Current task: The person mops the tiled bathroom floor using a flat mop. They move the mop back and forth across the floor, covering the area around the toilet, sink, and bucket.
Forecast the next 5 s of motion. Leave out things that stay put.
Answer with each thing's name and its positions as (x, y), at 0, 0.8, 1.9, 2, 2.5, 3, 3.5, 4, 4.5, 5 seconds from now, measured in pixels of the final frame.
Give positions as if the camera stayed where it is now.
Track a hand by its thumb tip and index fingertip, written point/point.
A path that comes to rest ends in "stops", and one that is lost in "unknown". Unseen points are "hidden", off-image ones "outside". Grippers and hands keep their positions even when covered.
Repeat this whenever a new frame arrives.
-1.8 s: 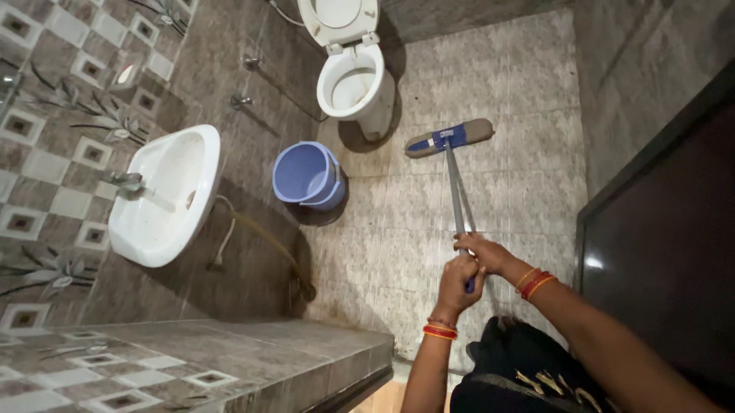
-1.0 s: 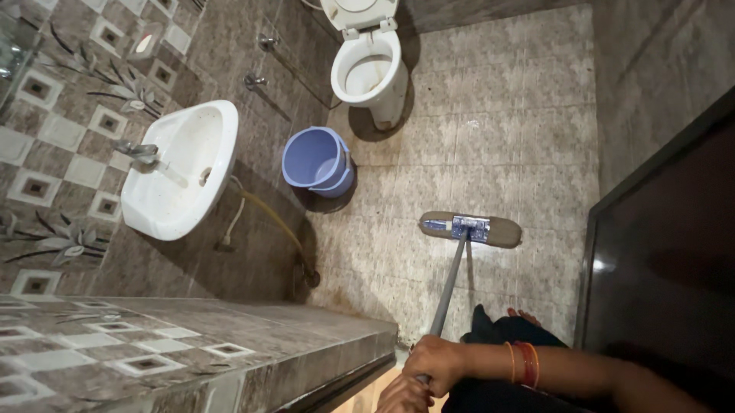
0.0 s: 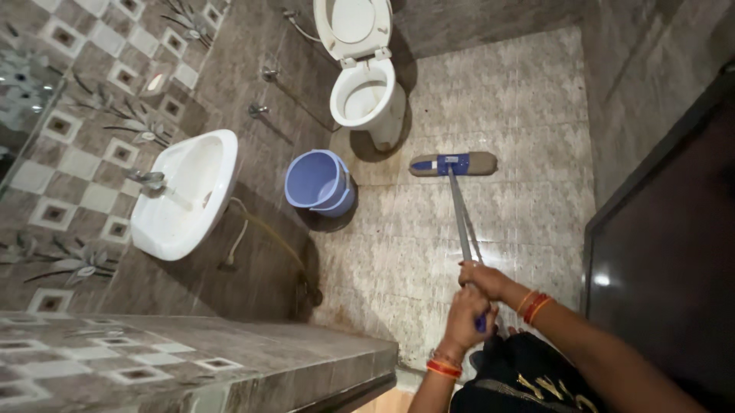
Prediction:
flat mop with blue head and grey handle: (451, 171) (464, 267) (459, 181) (460, 193) (461, 261) (467, 192) (475, 128) (465, 197) (462, 240) (470, 174)
left hand: (494, 310)/(486, 312) outside (488, 341)/(479, 347) (473, 355)/(469, 361) outside (467, 345)/(457, 348) (495, 243)/(489, 246) (462, 351)/(458, 361) outside (462, 314)/(462, 316)
right hand: (460, 280)/(458, 285) outside (463, 319)/(459, 311) (461, 338)/(456, 328) outside (434, 335)/(432, 327) (483, 244)/(472, 224) (453, 345)/(453, 335) (409, 395)/(415, 387) (453, 316)/(449, 306)

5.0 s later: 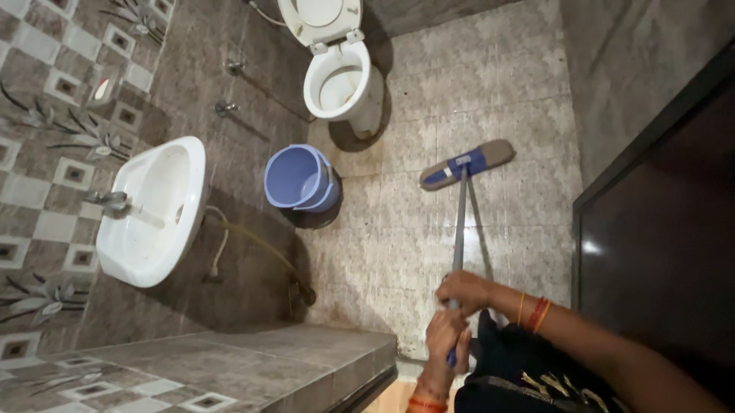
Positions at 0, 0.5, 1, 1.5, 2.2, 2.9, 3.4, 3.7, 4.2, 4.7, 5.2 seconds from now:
flat mop with blue head and grey handle: (464, 171) (478, 138) (479, 227) (484, 228) (523, 114) (508, 210) (491, 231) (492, 169) (506, 124) (497, 221) (477, 256)
left hand: (467, 326)/(466, 328) (520, 296)/(513, 297) (421, 405)/(419, 397) (414, 410)/(397, 396) (477, 258)/(478, 237) (423, 390)/(423, 364) (471, 395)/(467, 404) (498, 325)/(492, 331) (517, 264)/(507, 270) (478, 398)/(464, 406) outside
right hand: (454, 314)/(449, 304) (493, 264)/(481, 254) (424, 378)/(422, 367) (422, 387)/(401, 380) (481, 241)/(474, 227) (434, 372)/(430, 361) (458, 387)/(457, 373) (466, 311)/(465, 302) (489, 241)/(486, 233) (450, 372)/(460, 364) outside/(467, 404)

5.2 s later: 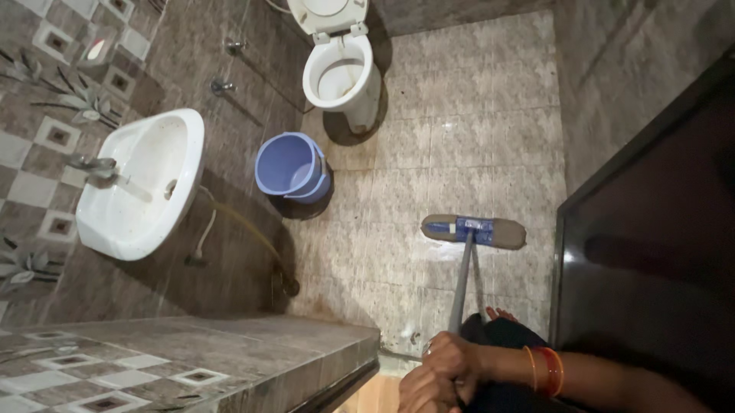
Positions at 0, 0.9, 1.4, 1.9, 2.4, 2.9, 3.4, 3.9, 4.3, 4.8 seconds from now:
flat mop with blue head and grey handle: (471, 235) (471, 139) (449, 234) (450, 210) (446, 157) (389, 258) (329, 302) (336, 245) (362, 293) (388, 310)
left hand: (462, 402)/(448, 401) (479, 277)/(473, 278) (401, 390)/(397, 402) (449, 351)/(438, 363) (456, 284)/(450, 287) outside outside (403, 331)/(401, 338) outside outside
right hand: (444, 400)/(450, 378) (457, 259)/(455, 251) (402, 369)/(401, 366) (429, 343)/(419, 323) (444, 271)/(437, 264) (394, 409)/(380, 398) outside (393, 310)/(385, 309) (440, 390)/(430, 389) outside

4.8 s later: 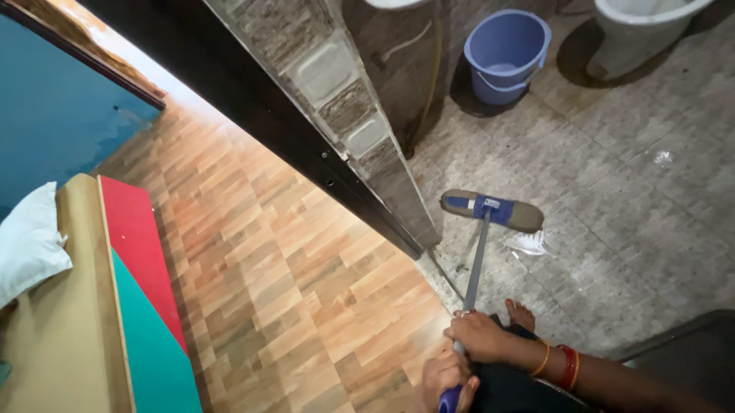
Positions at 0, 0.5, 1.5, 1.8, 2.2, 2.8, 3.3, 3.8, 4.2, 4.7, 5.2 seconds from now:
flat mop with blue head and grey handle: (488, 213) (508, 158) (479, 196) (507, 159) (514, 151) (479, 222) (520, 159) (524, 145) (500, 212) (505, 214) (550, 154)
left hand: (479, 376)/(465, 382) (520, 278)/(511, 278) (414, 358)/(406, 365) (473, 283)/(470, 283) (486, 314)/(478, 309) (416, 383)/(403, 389) (495, 295)/(488, 296) (535, 296)/(525, 292) (429, 370)/(421, 371) (423, 375)/(425, 363) (522, 313)/(527, 301)
right hand: (457, 344)/(453, 338) (486, 254)/(485, 248) (404, 329)/(397, 319) (452, 252)/(446, 251) (468, 282)/(464, 271) (415, 356)/(404, 345) (470, 267)/(464, 264) (502, 265)/(494, 254) (435, 338)/(433, 325) (430, 336)/(427, 323) (513, 267)/(506, 261)

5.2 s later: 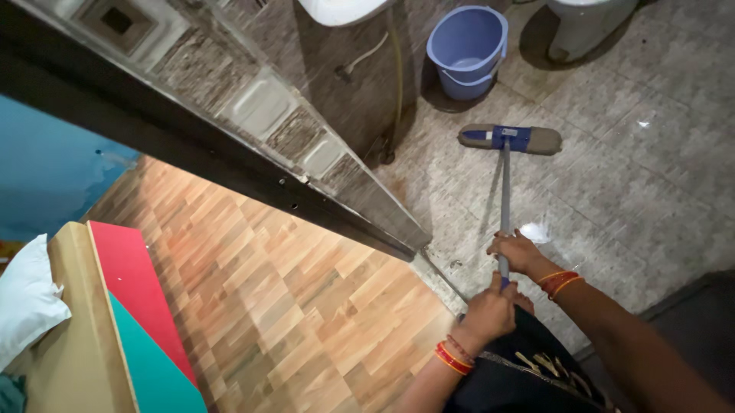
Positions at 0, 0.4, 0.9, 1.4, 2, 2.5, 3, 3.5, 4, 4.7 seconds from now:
flat mop with blue head and grey handle: (506, 143) (497, 169) (486, 221) (529, 162) (524, 187) (488, 263) (565, 210) (648, 128) (611, 183) (556, 299)
left hand: (511, 302)/(514, 288) (448, 349)/(455, 326) (404, 401)/(407, 377) (450, 325)/(453, 306) (422, 353)/(429, 328) outside/(344, 400) (424, 345)/(441, 320) (529, 235)/(536, 226) (462, 290)/(474, 278) outside
right hand: (496, 257)/(489, 253) (454, 300)/(449, 289) (422, 357)/(418, 349) (463, 288)/(458, 277) (444, 315)/(436, 304) (380, 383)/(360, 377) (448, 307)/(440, 294) (531, 225)/(538, 210) (467, 274)/(475, 266) (411, 350)/(425, 361)

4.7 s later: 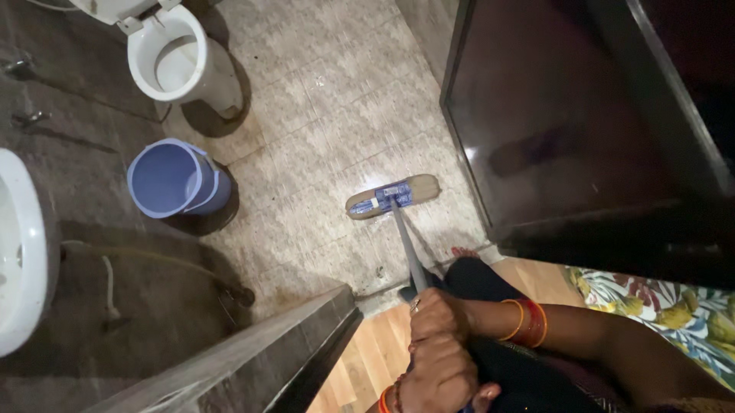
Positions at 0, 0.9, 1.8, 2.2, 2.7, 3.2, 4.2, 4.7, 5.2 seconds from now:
flat mop with blue head and grey handle: (394, 201) (336, 90) (333, 127) (307, 47) (283, 11) (285, 43) outside (248, 28) (249, 32)
left hand: (500, 383)/(472, 382) (411, 206)/(404, 208) (415, 264)/(406, 274) (379, 172)/(369, 176) (363, 131)/(354, 137) (332, 160)/(324, 169) (322, 40)/(315, 48) (299, 127)/(290, 142) (287, 133)/(287, 143)
right hand: (413, 349)/(427, 337) (384, 207)/(379, 203) (389, 255)/(377, 251) (354, 172)/(347, 173) (339, 136)/(338, 141) (327, 175)/(315, 174) (308, 51)/(301, 63) (315, 157)/(303, 159) (309, 159)/(300, 160)

